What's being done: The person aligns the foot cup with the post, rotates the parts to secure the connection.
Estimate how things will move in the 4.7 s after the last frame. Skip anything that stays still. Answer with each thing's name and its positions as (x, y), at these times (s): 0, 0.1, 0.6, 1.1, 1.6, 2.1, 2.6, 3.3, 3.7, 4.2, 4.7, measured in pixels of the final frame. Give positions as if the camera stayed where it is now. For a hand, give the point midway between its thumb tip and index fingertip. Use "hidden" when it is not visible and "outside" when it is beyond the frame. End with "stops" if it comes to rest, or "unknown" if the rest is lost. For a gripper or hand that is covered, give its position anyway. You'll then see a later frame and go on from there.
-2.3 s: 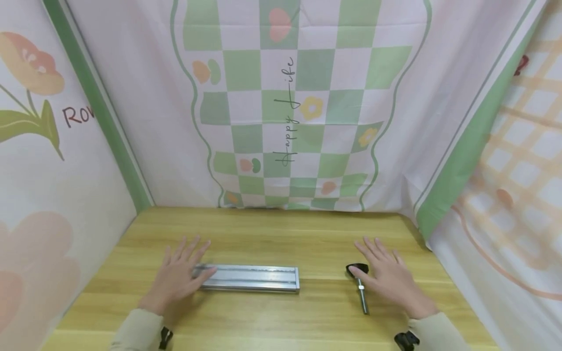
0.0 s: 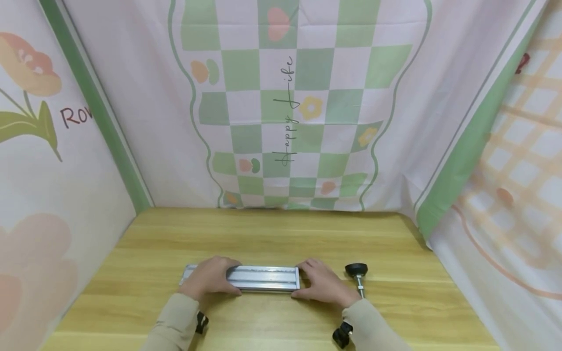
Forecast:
silver aluminum post: (241, 279) (241, 279) (244, 276) (247, 269) (251, 260) (255, 257) (259, 251) (267, 252) (273, 251) (284, 250) (291, 249)
left hand: (253, 280) (253, 280) (255, 277) (257, 270) (260, 264) (263, 261) (268, 252) (272, 245) (276, 246) (288, 250) (298, 254)
right hand: (304, 281) (305, 281) (307, 277) (312, 264) (314, 247) (316, 238) (321, 228) (319, 219) (319, 214) (312, 208) (310, 205)

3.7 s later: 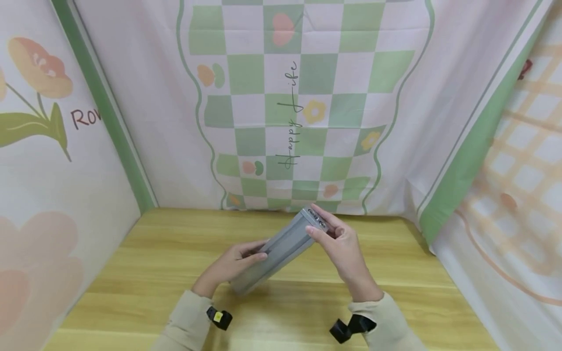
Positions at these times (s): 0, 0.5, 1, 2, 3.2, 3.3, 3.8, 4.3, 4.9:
silver aluminum post: (276, 253) (286, 251) (293, 251) stops
left hand: (278, 248) (291, 252) (300, 256) (304, 256) (308, 221) stops
right hand: (321, 216) (314, 210) (312, 207) (314, 211) (314, 211) (315, 211) (332, 217) (344, 235) (354, 255)

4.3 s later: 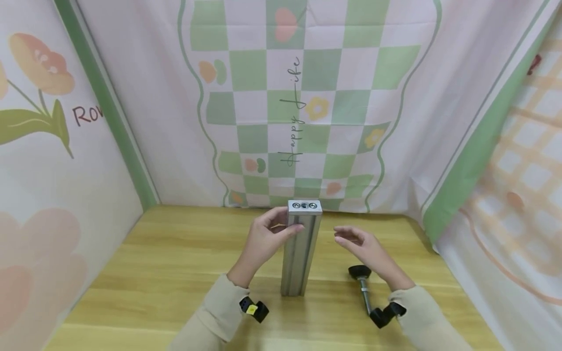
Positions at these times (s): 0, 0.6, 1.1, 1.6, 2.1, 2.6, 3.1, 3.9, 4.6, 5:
black foot cup with threaded stem: (363, 283) (363, 283) (363, 283) (363, 285) (363, 288) (361, 267) (361, 246) (363, 209) (353, 178) (329, 173)
right hand: (346, 234) (357, 253) (360, 265) (365, 271) (364, 273) (364, 252) (369, 231) (375, 193) (369, 159) (342, 153)

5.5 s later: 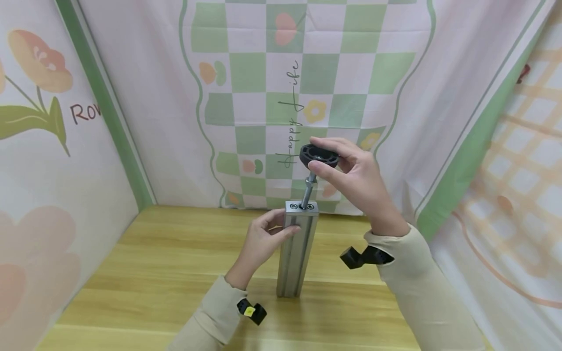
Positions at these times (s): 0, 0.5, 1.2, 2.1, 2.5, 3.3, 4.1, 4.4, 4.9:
right hand: (324, 152) (319, 155) (325, 154) (320, 154) (327, 153) (326, 167) (327, 151) (326, 151) (329, 161)

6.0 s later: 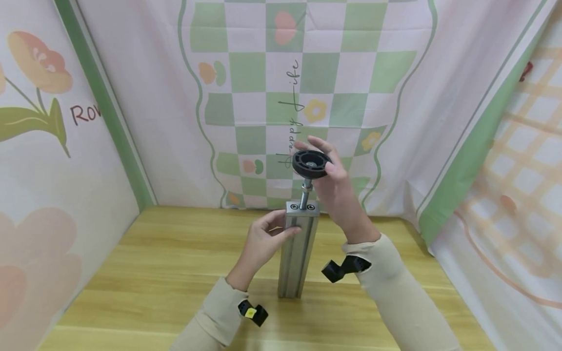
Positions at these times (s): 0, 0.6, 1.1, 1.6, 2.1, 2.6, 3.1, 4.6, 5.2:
right hand: (326, 149) (326, 154) (326, 162) (321, 162) (330, 143) (323, 151) (325, 155) (325, 148) (328, 156)

